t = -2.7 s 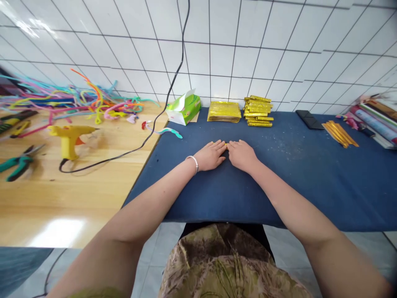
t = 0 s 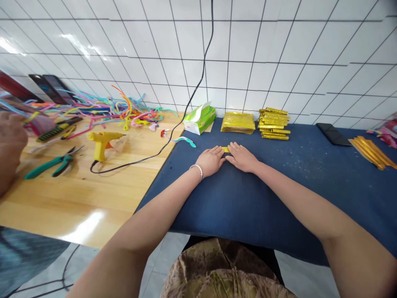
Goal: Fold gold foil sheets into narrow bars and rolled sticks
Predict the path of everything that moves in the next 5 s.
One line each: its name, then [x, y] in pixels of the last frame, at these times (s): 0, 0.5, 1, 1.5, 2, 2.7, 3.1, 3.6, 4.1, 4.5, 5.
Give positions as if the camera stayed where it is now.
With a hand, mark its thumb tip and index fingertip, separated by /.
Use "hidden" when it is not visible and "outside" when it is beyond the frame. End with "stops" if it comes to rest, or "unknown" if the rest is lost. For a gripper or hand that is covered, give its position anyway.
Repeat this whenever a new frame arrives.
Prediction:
folded gold foil sheet: [226, 150] [232, 150] [238, 150] [237, 150] [235, 150] [238, 148] [235, 148] [234, 147] [232, 147] [237, 147] [236, 147]
left hand: [225, 159]/[225, 151] [235, 158]/[239, 149] [236, 159]/[235, 149] [232, 159]/[233, 150] [225, 155]/[230, 150] [238, 156]/[238, 147] [235, 157]/[236, 146] [227, 153]/[231, 147] [221, 149]/[223, 147] [234, 155]/[236, 144] [234, 157]/[236, 146]
right hand: [227, 157]/[228, 146] [238, 158]/[238, 147] unknown

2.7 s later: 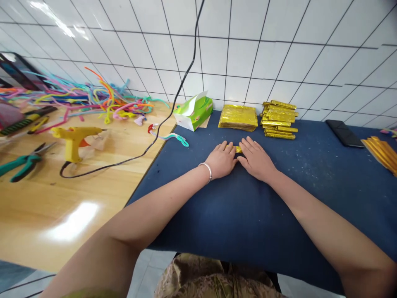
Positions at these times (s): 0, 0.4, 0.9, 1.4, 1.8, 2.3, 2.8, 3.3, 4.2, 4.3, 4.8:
left hand: [237, 159]/[237, 148] [234, 160]/[235, 147] [224, 156]/[230, 148] [218, 150]/[220, 148] [233, 159]/[235, 145] [233, 161]/[236, 147] [224, 158]/[231, 149] [225, 159]/[231, 150] [227, 159]/[230, 150] [229, 158]/[230, 147] [233, 161]/[236, 147]

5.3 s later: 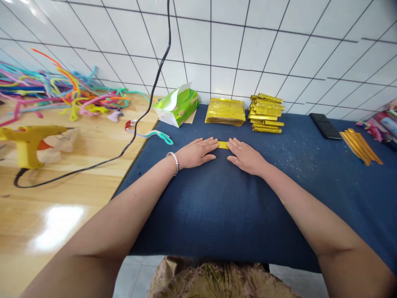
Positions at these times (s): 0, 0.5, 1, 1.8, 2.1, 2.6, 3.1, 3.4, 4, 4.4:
left hand: [214, 157]/[220, 146] [206, 151]/[213, 146] [208, 149]/[212, 147] [209, 149]/[213, 146] [209, 149]/[211, 150] [228, 162]/[227, 149] [232, 164]/[233, 149] stops
right hand: [229, 158]/[227, 144] [239, 154]/[231, 146] [237, 153]/[231, 146] [236, 151]/[232, 147] [237, 152]/[233, 150] [233, 156]/[232, 151] [233, 157]/[230, 149] [235, 155]/[232, 145] [236, 149]/[229, 139] [238, 151]/[230, 140]

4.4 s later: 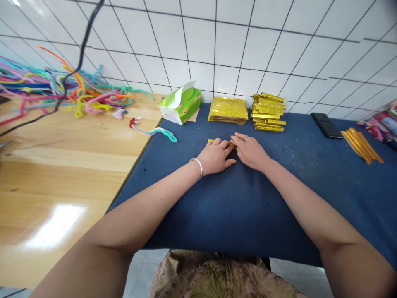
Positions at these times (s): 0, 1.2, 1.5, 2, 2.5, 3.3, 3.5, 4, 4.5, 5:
left hand: [237, 161]/[236, 146] [209, 148]/[216, 145] [209, 148]/[217, 145] [219, 151]/[220, 143] [226, 155]/[226, 145] [216, 151]/[223, 147] [212, 148]/[220, 146] [212, 147]/[219, 146] [212, 147]/[219, 146] [213, 147]/[219, 143]
right hand: [242, 148]/[234, 137] [240, 151]/[235, 143] [240, 151]/[235, 143] [236, 153]/[232, 145] [229, 156]/[231, 147] [235, 154]/[228, 143] [238, 153]/[230, 143] [238, 154]/[234, 137] stops

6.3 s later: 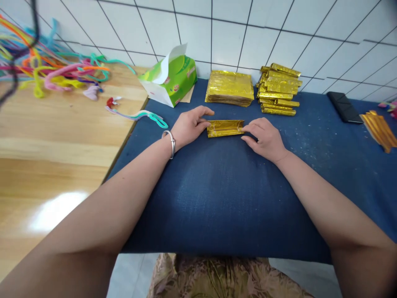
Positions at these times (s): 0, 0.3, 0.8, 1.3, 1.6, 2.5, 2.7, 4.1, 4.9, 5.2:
left hand: [209, 124]/[214, 115] [210, 126]/[215, 117] [217, 139]/[218, 136] [215, 136]/[218, 134] [214, 131]/[217, 132] [212, 132]/[208, 136] [212, 133]/[208, 136] [220, 141]/[227, 141] [225, 144]/[228, 142] [223, 146]/[225, 142]
right hand: [247, 137]/[241, 130] [245, 137]/[239, 130] [246, 137]/[241, 134] [247, 134]/[243, 134] [247, 132]/[246, 137] [243, 134]/[248, 139] [242, 135]/[248, 140] [243, 134]/[249, 136] [238, 142]/[231, 138] [237, 149]/[231, 143]

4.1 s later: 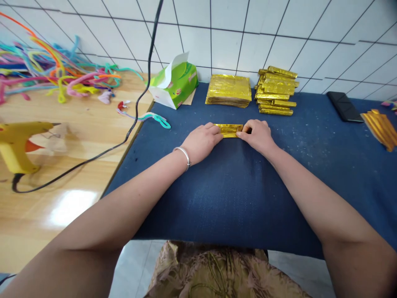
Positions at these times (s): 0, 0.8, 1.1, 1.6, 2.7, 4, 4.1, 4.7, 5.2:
folded gold foil sheet: [227, 131] [224, 130] [225, 130] [224, 130] [218, 144] [224, 147] [224, 147] [226, 137] [224, 134]
left hand: [216, 139]/[223, 139] [220, 142]/[224, 140] [219, 143]/[221, 140] [219, 145]/[221, 141] [218, 140]/[218, 139] [213, 149]/[218, 151] [211, 150]/[216, 154] [210, 144]/[215, 143] [209, 141]/[209, 137]
right hand: [239, 133]/[245, 134] [233, 140]/[227, 137] [232, 146]/[227, 141] [234, 144]/[231, 141] [212, 175]/[206, 173] [238, 140]/[230, 136] [237, 139]/[231, 136] [240, 137]/[235, 135] [240, 139]/[237, 133]

